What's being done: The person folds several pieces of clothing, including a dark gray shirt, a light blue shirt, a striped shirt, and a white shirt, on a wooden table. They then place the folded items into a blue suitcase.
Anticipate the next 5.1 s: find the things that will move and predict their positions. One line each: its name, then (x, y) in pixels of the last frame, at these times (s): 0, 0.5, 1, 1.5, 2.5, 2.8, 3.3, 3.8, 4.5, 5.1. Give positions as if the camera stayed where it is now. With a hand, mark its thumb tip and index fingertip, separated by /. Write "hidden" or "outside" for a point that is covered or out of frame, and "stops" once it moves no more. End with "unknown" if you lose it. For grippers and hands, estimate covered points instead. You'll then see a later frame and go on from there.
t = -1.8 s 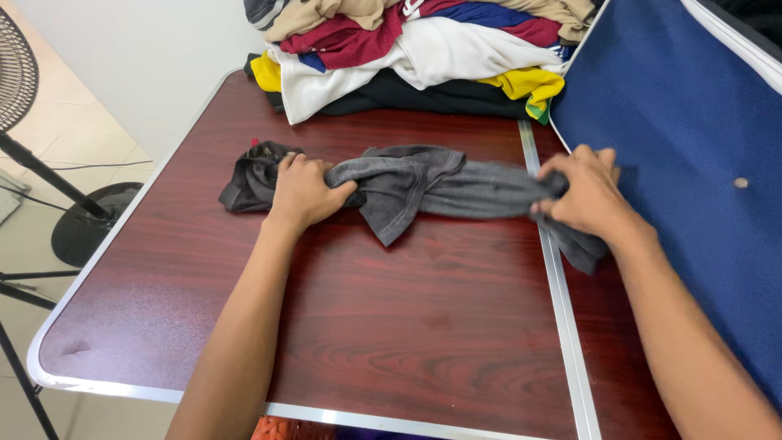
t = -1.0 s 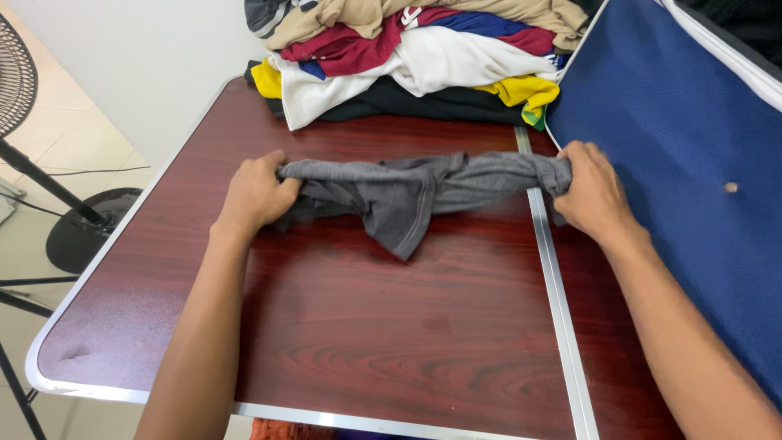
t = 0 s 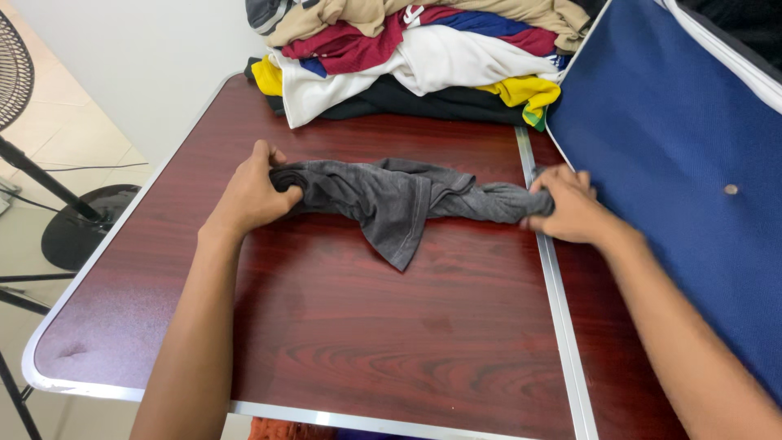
dark gray shirt: (409, 198) (415, 192) (426, 199) (435, 189) (428, 187) (430, 196) (423, 202) (420, 196) (415, 186) (419, 176)
left hand: (297, 187)/(280, 160) (314, 194)/(315, 167) (324, 180)/(309, 162) (333, 181)/(335, 168) (365, 197)/(371, 185) (373, 193)/(361, 192) (370, 185)/(353, 176) (365, 220)/(364, 173) (343, 181)/(327, 161) (333, 172)/(339, 138)
right hand: (528, 228)/(534, 202) (537, 230)/(533, 191) (555, 238)/(562, 202) (566, 206)/(551, 179) (570, 190)/(570, 161) (555, 230)/(554, 193) (550, 208)/(567, 195) (542, 212)/(548, 188) (541, 213)/(541, 186) (534, 192)/(513, 167)

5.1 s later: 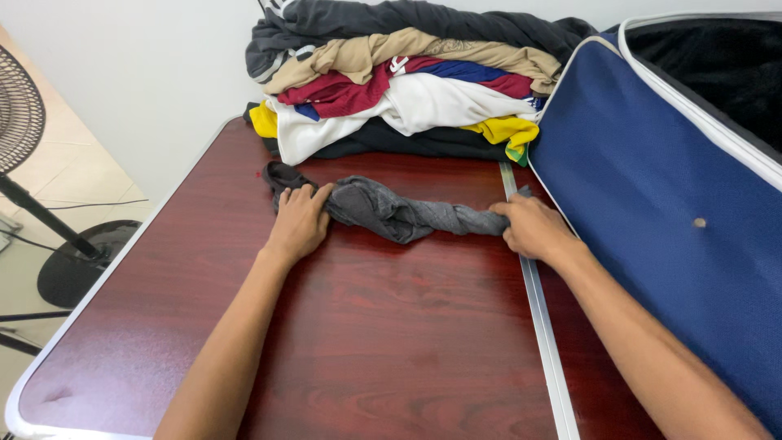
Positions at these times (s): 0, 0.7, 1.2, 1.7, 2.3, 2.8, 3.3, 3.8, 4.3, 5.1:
dark gray shirt: (406, 216) outside outside outside outside outside outside stops
left hand: (324, 214)/(330, 182) outside outside (316, 15)/outside (317, 29)/outside outside outside outside outside outside
right hand: (514, 229)/(494, 206) outside outside (539, 30)/(550, 7) (363, 69)/(379, 41) unknown

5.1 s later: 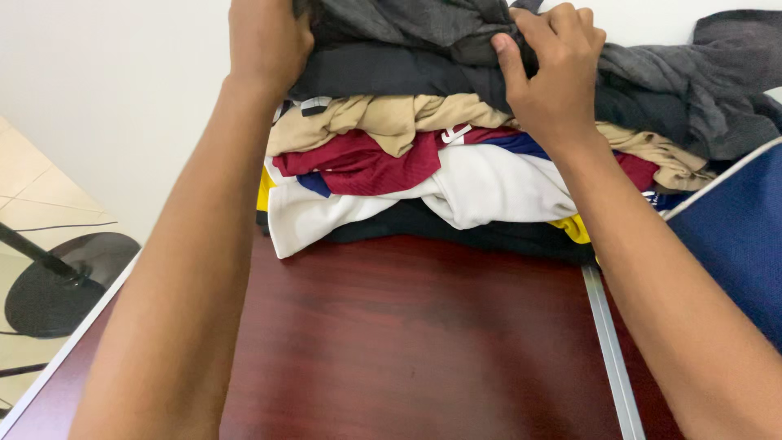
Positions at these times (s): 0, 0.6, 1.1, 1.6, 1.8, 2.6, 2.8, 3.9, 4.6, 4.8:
dark gray shirt: (479, 27) (482, 33) (487, 36) (511, 39) (516, 38) (516, 44) (519, 44) (534, 47) stops
left hand: (303, 10)/outside (316, 35)/(301, 42) (371, 83)/(369, 21) (359, 80)/(363, 18) (361, 96)/(363, 16) (385, 127)/(381, 106) (388, 113)/(377, 81) (322, 108)/(295, 43) (289, 110)/(298, 57) (292, 108)/(295, 74)
right hand: (507, 49)/(512, 26) (514, 49)/(515, 20) (490, 75)/(510, 8) (405, 94)/(407, 18) (410, 72)/(412, 24) (429, 53)/(424, 41) (422, 60)/(420, 46) (438, 83)/(432, 39) stops

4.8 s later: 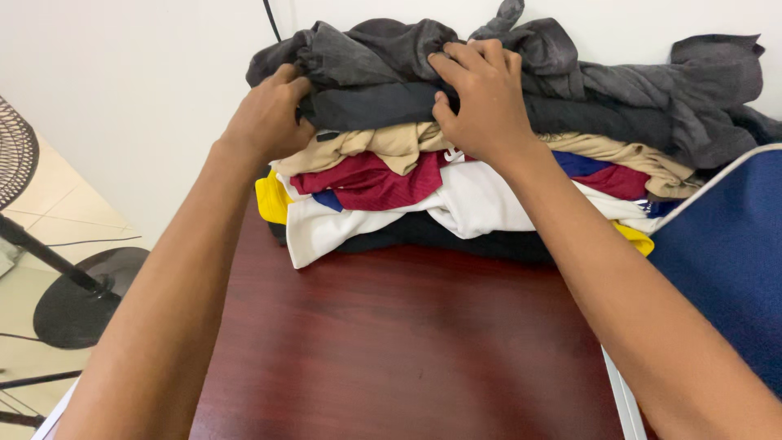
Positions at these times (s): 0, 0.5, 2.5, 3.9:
dark gray shirt: (528, 67) (528, 64) (545, 50) (545, 50)
left hand: (304, 120)/(308, 89) (323, 124)/(306, 65) outside outside
right hand: (441, 99)/(431, 59) (442, 99)/(433, 59) outside outside

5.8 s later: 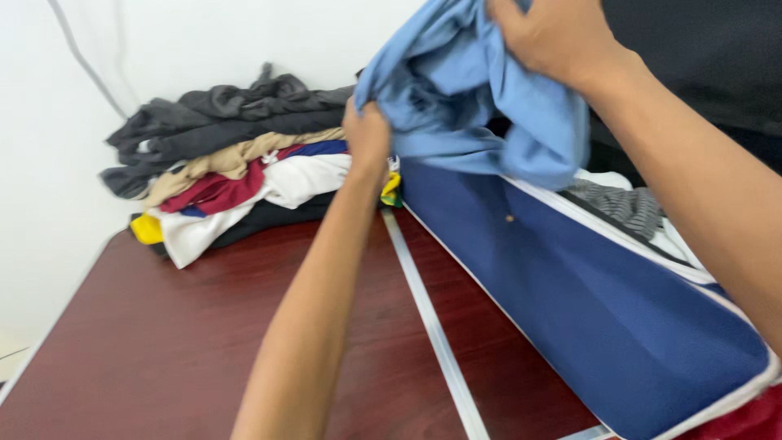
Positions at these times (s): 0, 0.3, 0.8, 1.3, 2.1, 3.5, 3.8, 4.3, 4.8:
light blue shirt: (470, 92) (360, 189) (314, 304) (323, 303) (324, 329) (323, 300) (335, 302) (297, 288) (274, 307)
left hand: (370, 101)/(379, 95) (264, 177)/(279, 180) (296, 308)/(298, 289) (305, 329)/(314, 315) (366, 284)/(364, 259) (291, 252)/(291, 250) (305, 301)/(288, 280) (208, 244)/(200, 246) (145, 252)/(160, 257)
right hand: (479, 12)/(491, 11) (377, 87)/(390, 77) (374, 270)/(377, 262) (402, 263)/(408, 252) (393, 260)/(387, 241) (402, 250)/(411, 251) (423, 238)/(432, 252) (428, 232)/(430, 237) (390, 312)/(384, 287)

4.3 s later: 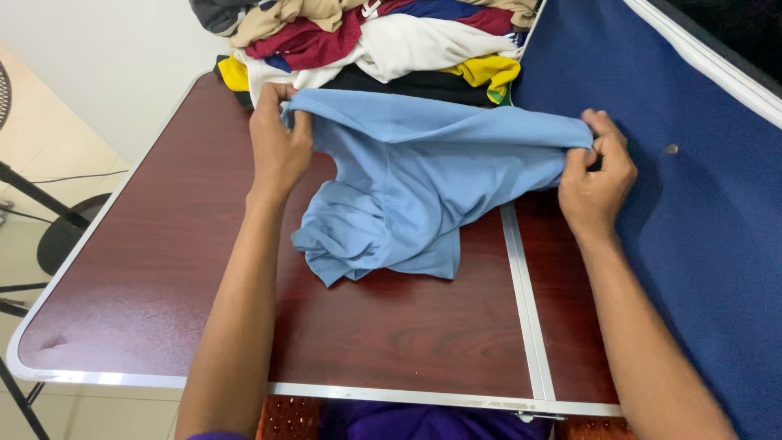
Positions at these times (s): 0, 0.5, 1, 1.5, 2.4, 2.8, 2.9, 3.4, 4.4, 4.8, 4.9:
light blue shirt: (409, 177) (369, 192) (378, 173) (420, 239) (435, 193) (414, 199) (420, 196) (450, 254) (391, 170) (378, 172) (377, 173)
left hand: (302, 95)/(294, 95) (232, 91)/(248, 102) (222, 103)/(238, 104) (442, 226)/(454, 184) (337, 114)/(355, 135) (318, 120)/(335, 131) (338, 122)/(360, 134) (474, 198)/(460, 150) (248, 137)/(221, 128) (202, 148)/(185, 152) (202, 147)/(182, 152)
right hand: (588, 138)/(589, 146) (496, 228)/(495, 197) (559, 147)/(571, 158) (508, 180)/(497, 170) (546, 154)/(540, 143) (535, 164)/(522, 169) (551, 150)/(527, 155) (526, 169)/(480, 158) (549, 170)/(543, 153) (563, 155)/(562, 136) (556, 155)/(560, 139)

